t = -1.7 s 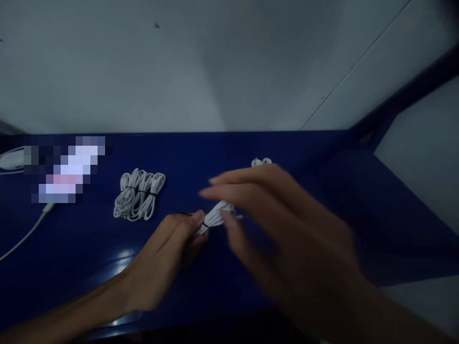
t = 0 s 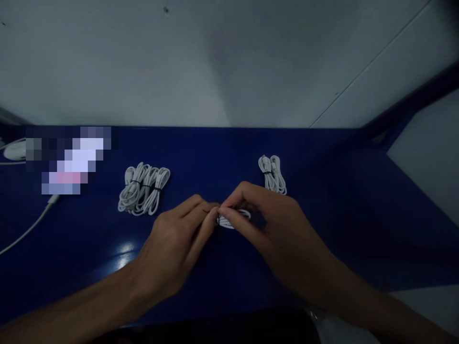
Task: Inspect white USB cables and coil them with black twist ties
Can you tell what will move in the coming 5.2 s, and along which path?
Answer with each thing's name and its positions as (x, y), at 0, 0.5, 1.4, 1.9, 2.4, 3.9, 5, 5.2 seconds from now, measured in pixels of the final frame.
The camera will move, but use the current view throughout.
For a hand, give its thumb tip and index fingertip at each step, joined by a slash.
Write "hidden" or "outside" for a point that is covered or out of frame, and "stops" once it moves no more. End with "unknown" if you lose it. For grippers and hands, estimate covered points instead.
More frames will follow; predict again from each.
coiled white USB cable with black twist tie: (224, 219) (222, 214) (225, 223) (228, 227) (227, 204) (226, 203) (234, 228) (236, 232)
left hand: (214, 214)/(224, 226) (206, 210)/(219, 205) (215, 197)/(238, 225) (230, 218)/(238, 246) (229, 219)/(231, 219) (227, 212)/(230, 218) (226, 220)/(231, 193) (231, 229)/(245, 213)
right hand: (221, 210)/(222, 223) (220, 201)/(220, 215) (239, 215)/(234, 228) (229, 226)/(232, 215) (238, 219)/(242, 210) (229, 216)/(231, 228) (245, 218)/(241, 229) (241, 215)/(240, 224)

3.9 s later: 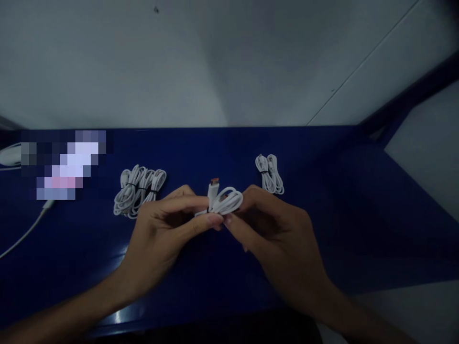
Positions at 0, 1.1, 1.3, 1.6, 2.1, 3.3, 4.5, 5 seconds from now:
coiled white USB cable with black twist tie: (221, 205) (229, 231) (231, 235) (220, 214) (224, 212) (221, 218) (217, 205) (220, 216)
left hand: (223, 214)/(226, 221) (222, 222)/(226, 195) (227, 231)/(241, 216) (224, 218)/(224, 225) (218, 212)/(209, 188) (218, 207)/(228, 218) (217, 212)/(229, 204) (218, 213)/(231, 199)
right hand: (225, 218)/(226, 231) (241, 221)/(237, 231) (237, 217)/(235, 227) (233, 208)/(228, 219) (237, 208)/(230, 214) (235, 213)/(224, 212) (232, 212)/(232, 218) (242, 224)/(219, 229)

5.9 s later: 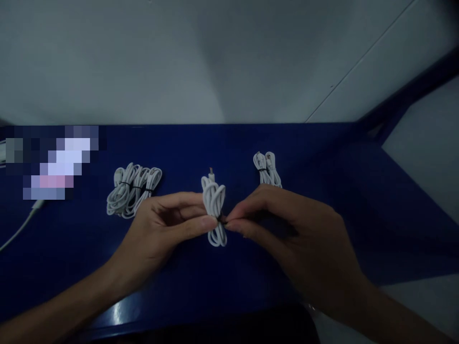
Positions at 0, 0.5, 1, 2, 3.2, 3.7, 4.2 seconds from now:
coiled white USB cable with black twist tie: (214, 211) (215, 220) (220, 202) (221, 208) (219, 202) (218, 208) (218, 217)
left hand: (218, 223)/(219, 209) (214, 229)/(215, 210) (215, 205)/(214, 205) (217, 205)/(215, 238) (221, 215)/(218, 200) (220, 217)/(221, 206) (217, 221)/(223, 212)
right hand: (227, 221)/(231, 227) (222, 228)/(233, 230) (218, 217)/(231, 215) (219, 207)/(216, 197) (233, 183)/(233, 192) (234, 190)/(232, 200) (228, 191)/(223, 207)

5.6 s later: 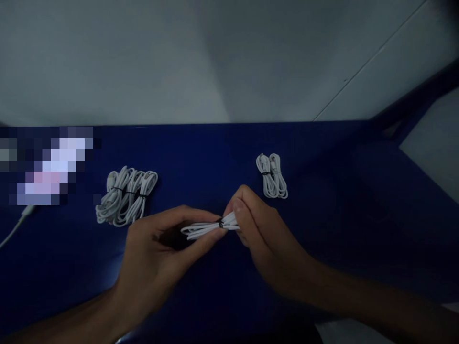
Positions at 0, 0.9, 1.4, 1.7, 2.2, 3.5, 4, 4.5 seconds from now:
right hand: (233, 202)/(233, 228) (228, 197)/(241, 238) (226, 201)/(241, 234) (228, 197)/(239, 237) (227, 202)/(236, 228) (225, 204)/(241, 234) (224, 208)/(240, 240) (220, 207)/(246, 237)

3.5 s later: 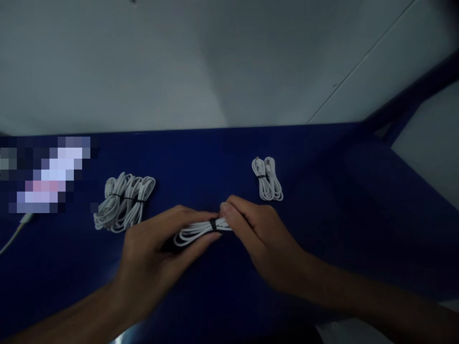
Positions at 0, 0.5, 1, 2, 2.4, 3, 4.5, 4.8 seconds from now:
coiled white USB cable with black twist tie: (210, 226) (209, 229) (211, 230) (210, 214) (218, 199) (221, 195) (220, 201) (218, 201)
left hand: (217, 236)/(222, 219) (213, 237)/(218, 225) (213, 237)/(219, 224) (192, 207)/(209, 207) (190, 202)/(206, 193) (199, 211)/(206, 193) (207, 217)/(209, 203) (205, 214)/(208, 203)
right hand: (218, 208)/(234, 237) (216, 212)/(233, 243) (213, 210)/(239, 239) (224, 200)/(216, 218) (233, 191)/(225, 190) (238, 186)/(226, 181) (236, 199)/(227, 189) (236, 202)/(227, 192)

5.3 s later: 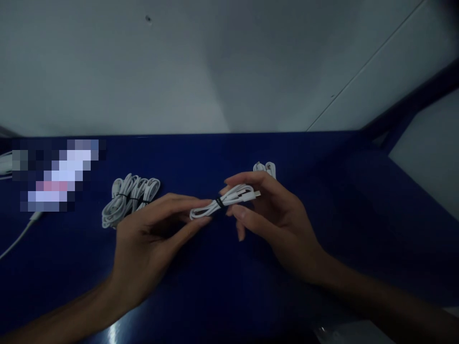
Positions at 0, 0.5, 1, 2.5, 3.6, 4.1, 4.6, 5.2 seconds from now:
coiled white USB cable with black twist tie: (221, 203) (227, 199) (222, 198) (221, 225) (256, 179) (251, 178) (248, 179) (242, 179)
left hand: (214, 218)/(213, 205) (214, 220)/(213, 197) (204, 211)/(204, 201) (217, 229)/(214, 258) (218, 244)/(224, 254) (218, 245)/(224, 255) (219, 244)/(225, 254) (221, 246)/(228, 257)
right hand: (233, 210)/(227, 185) (237, 197)/(234, 184) (242, 191)/(230, 179) (217, 248)/(213, 231) (255, 179)/(255, 181) (251, 176)/(253, 177) (245, 175)/(251, 171) (243, 177)/(248, 170)

